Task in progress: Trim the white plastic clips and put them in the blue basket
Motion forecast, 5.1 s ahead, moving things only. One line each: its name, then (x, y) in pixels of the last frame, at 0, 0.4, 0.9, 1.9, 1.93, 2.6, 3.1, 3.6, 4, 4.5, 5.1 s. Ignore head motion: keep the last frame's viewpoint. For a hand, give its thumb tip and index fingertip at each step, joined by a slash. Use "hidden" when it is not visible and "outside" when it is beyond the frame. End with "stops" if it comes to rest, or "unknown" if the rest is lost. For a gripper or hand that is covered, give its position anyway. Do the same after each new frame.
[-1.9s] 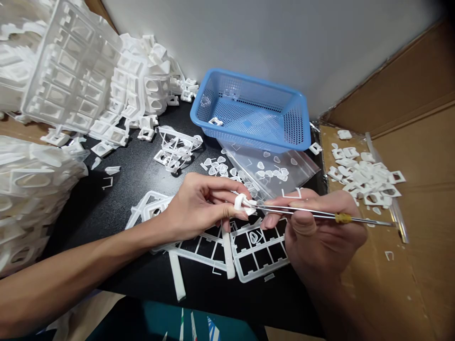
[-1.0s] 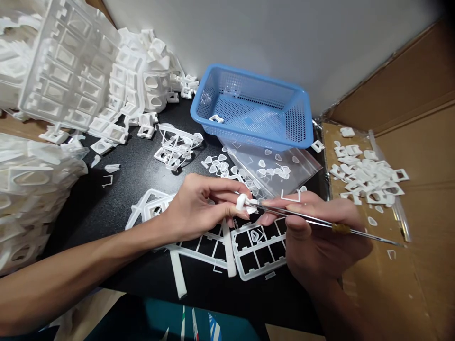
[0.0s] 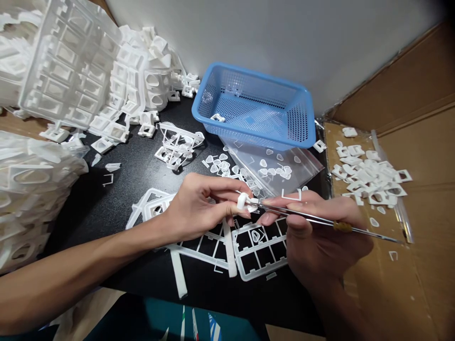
metal blade tool with yellow band: (324, 222) (323, 226) (324, 219) (334, 223) (334, 226) (325, 221) (322, 217) (323, 215) (326, 215) (322, 217) (318, 218)
right hand: (284, 213)/(294, 213) (280, 215)/(293, 215) (285, 211)/(293, 209) (288, 215)/(288, 207) (288, 218)/(292, 209) (285, 214)/(291, 211) (284, 211)/(285, 205) (287, 207)/(283, 207) (287, 206)/(285, 206) (286, 210)/(284, 209) (282, 206)/(280, 217)

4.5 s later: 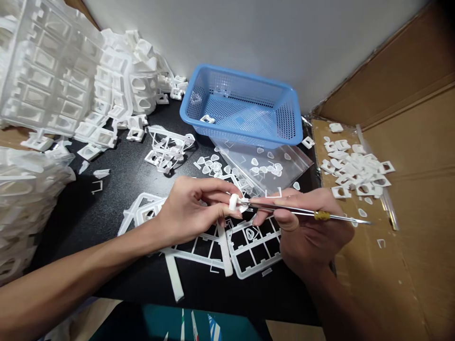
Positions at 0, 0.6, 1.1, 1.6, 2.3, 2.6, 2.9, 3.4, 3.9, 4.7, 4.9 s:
white plastic clip: (237, 204) (238, 205) (237, 203) (237, 202) (236, 196) (237, 200) (237, 201) (237, 200) (236, 194) (236, 197) (236, 198)
metal blade tool with yellow band: (306, 212) (303, 213) (302, 203) (303, 210) (314, 203) (306, 206) (302, 207) (304, 208) (311, 205) (310, 206) (306, 206)
right hand: (274, 207)/(271, 206) (270, 204)/(269, 214) (272, 198)/(272, 203) (269, 203)/(268, 213) (284, 195)/(287, 199) (271, 198)/(270, 197) (266, 199)/(269, 204) (270, 200)/(271, 202) (281, 201)/(285, 204) (274, 199)/(276, 197) (271, 199)/(272, 199)

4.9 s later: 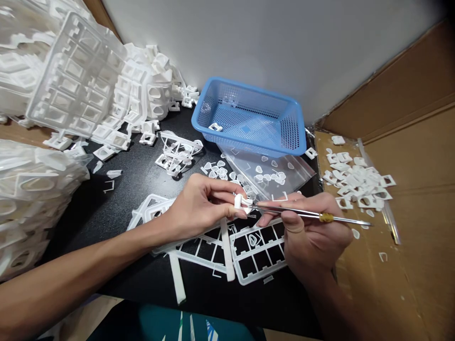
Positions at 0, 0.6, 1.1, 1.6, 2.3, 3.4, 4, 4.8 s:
white plastic clip: (242, 204) (244, 208) (245, 209) (244, 191) (236, 151) (215, 126) stops
metal blade tool with yellow band: (311, 214) (314, 226) (308, 228) (306, 198) (286, 205) (266, 205) (279, 213) (280, 206)
white molded sheet of clips: (186, 240) (186, 240) (186, 240) (186, 240) (186, 240) (183, 241) (203, 250) (191, 246)
left hand: (251, 215)/(248, 202) (252, 216)/(252, 211) (252, 217)/(250, 213) (251, 199)/(252, 186) (244, 158)/(241, 142) (230, 229)/(215, 195) (240, 210)/(229, 191) (239, 207)/(232, 199)
right hand: (277, 206)/(278, 206) (281, 220)/(286, 215) (274, 216)/(277, 218) (305, 187)/(300, 200) (272, 200)/(274, 210) (245, 202)/(252, 210) (256, 207)/(259, 215) (257, 200)/(260, 204)

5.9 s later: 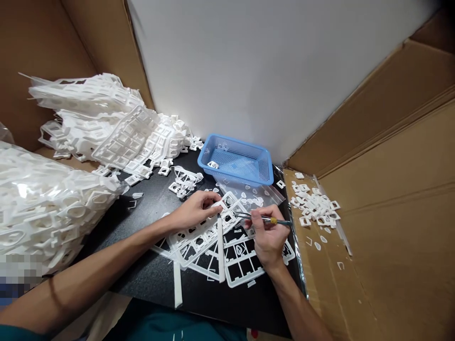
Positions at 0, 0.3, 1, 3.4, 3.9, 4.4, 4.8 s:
metal blade tool with yellow band: (264, 219) (259, 215) (214, 248) (233, 222) (231, 224) (231, 222) (238, 219)
white-handled craft knife: (220, 250) (220, 250) (220, 250) (228, 228) (227, 234) (227, 230) (235, 222)
white molded sheet of clips: (209, 232) (205, 228) (201, 225) (184, 259) (184, 259) (184, 259) (195, 244)
left hand: (225, 208)/(223, 212) (224, 213)/(223, 207) (224, 207)/(221, 194) unknown
right hand: (252, 211)/(254, 216) (247, 208)/(250, 217) (215, 249)/(217, 251) (216, 217)/(221, 221) (214, 222)/(221, 226) (216, 217)/(222, 222) (224, 212)/(226, 218)

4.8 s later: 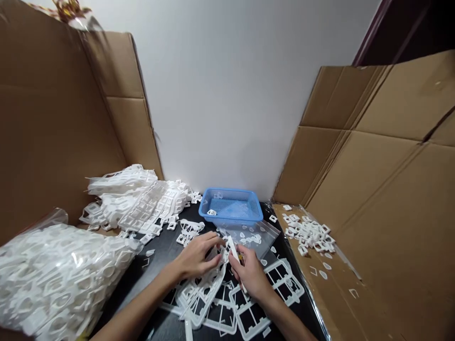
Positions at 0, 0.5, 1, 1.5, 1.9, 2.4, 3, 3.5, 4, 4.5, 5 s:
white plastic clip: hidden (216, 251) (212, 229) (214, 233) (220, 234) (218, 236) (221, 241) (223, 247) (224, 246) (226, 252) (226, 252)
metal blade tool with yellow band: (240, 258) (243, 260) (248, 253) (230, 253) (232, 254) (225, 256) hidden hidden hidden hidden hidden
white-handled craft knife: (236, 259) (239, 260) (245, 259) hidden hidden hidden (240, 234) (269, 262) (265, 260) (261, 264) (257, 268)
left hand: (219, 255)/(222, 251) (220, 249)/(214, 249) (216, 229)/(218, 228) (221, 240)/(219, 230) (222, 237)/(222, 230) (220, 234)/(214, 235) (221, 241)/(212, 246) (222, 242)/(213, 257) (224, 243)/(217, 254) (228, 246)/(218, 256) (228, 245)/(219, 255)
right hand: (227, 252)/(230, 259) (231, 259)/(234, 262) (234, 246)/(237, 255) (226, 255)/(228, 264) (232, 254)/(226, 247) (226, 264)/(228, 265) (241, 240)/(237, 232) (250, 243)/(249, 253) (242, 251)/(241, 252) (239, 256)/(237, 259) (239, 257)/(229, 256)

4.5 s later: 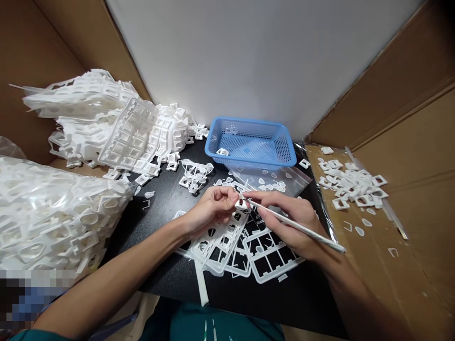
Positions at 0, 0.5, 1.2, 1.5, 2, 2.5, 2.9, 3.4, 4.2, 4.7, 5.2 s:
white plastic clip: (242, 205) (241, 205) (239, 202) (237, 201) (235, 197) (240, 191) (241, 193) (237, 193) (237, 194) (237, 192) (236, 191)
white-handled craft knife: (295, 225) (288, 230) (271, 250) (265, 255) (259, 252) (273, 235) (285, 225) (291, 221) (288, 217) (275, 231) (257, 249)
left hand: (245, 198)/(230, 207) (245, 198)/(231, 207) (245, 196)/(229, 205) (244, 194)/(228, 202) (240, 185)/(235, 190) (242, 189)/(243, 195) (244, 191)/(251, 182) (241, 190)/(248, 188) (245, 193)/(244, 189) stops
right hand: (261, 212)/(258, 216) (261, 214)/(247, 211) (251, 217)/(243, 223) (244, 217)/(240, 223) (239, 210)/(239, 213) (254, 208)/(247, 209) (257, 203)/(254, 205) (256, 203)/(259, 208) (255, 203)/(256, 206) (252, 209)/(241, 205) (245, 213)/(237, 212)

